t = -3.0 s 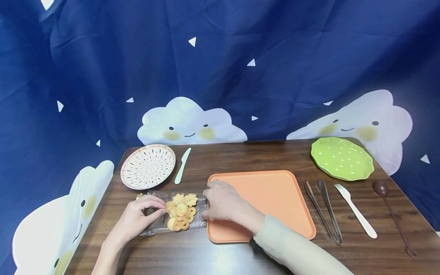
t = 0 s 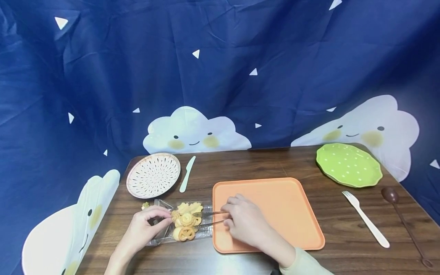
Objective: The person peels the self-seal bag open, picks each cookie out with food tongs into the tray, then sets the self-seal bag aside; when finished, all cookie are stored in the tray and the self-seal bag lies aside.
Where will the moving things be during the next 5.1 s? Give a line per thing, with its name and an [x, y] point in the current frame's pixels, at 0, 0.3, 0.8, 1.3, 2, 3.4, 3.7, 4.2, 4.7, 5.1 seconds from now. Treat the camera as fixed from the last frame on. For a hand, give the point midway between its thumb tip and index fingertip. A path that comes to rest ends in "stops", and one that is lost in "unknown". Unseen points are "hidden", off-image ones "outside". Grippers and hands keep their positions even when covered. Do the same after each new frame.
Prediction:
metal food tongs: [223, 217] [216, 216] [214, 216] [215, 215] [238, 200] [254, 194] [249, 193] [231, 207] [223, 207] [224, 205]
round swirl cookie: [187, 218] [187, 218] [190, 217] [193, 217] [212, 203] [230, 194] [227, 194] [227, 194] [227, 194] hidden
right hand: [230, 215] [221, 215] [218, 215] [219, 213] [241, 198] [255, 192] [252, 193] [232, 206] [226, 207] [226, 205]

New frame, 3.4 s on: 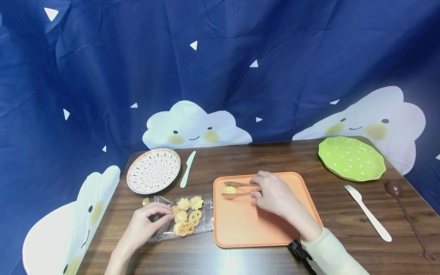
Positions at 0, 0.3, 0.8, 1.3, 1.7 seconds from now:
metal food tongs: [254, 189] [250, 189] [232, 203] [223, 203] [224, 201]
right hand: [256, 188] [253, 189] [233, 202] [227, 203] [227, 201]

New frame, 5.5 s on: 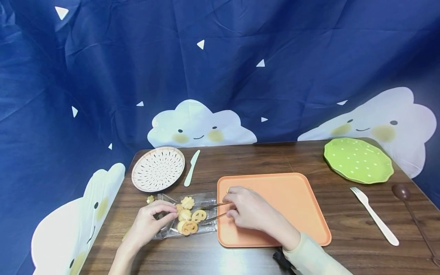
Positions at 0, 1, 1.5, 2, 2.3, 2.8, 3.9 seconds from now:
metal food tongs: [227, 209] [227, 209] [226, 208] [256, 190] [286, 186] [292, 190] [259, 197]
pretzel-shaped cookie: [199, 216] [199, 216] [200, 215] [230, 191] [260, 185] [266, 189] hidden
right hand: [234, 208] [233, 210] [235, 207] [265, 189] [296, 186] [302, 190] [264, 195]

